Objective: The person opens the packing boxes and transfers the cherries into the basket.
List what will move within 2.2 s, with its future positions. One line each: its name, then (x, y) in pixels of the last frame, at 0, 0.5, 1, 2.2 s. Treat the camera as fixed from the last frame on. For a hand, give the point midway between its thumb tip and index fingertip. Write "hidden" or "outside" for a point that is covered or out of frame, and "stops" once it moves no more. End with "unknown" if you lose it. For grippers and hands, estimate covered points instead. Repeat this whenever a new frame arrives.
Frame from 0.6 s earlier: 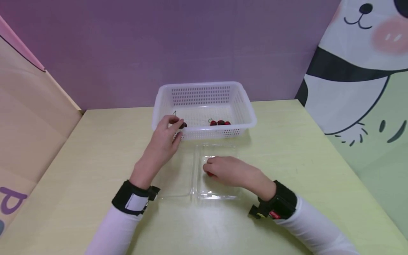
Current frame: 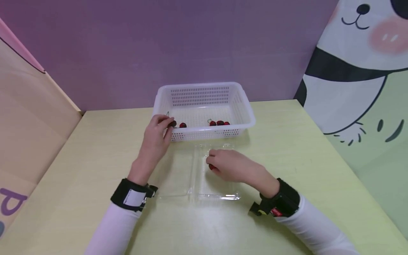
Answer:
bunch of red cherries: (212, 166) (214, 163) (213, 156) hidden
right hand: (214, 169) (215, 166) (214, 159) unknown

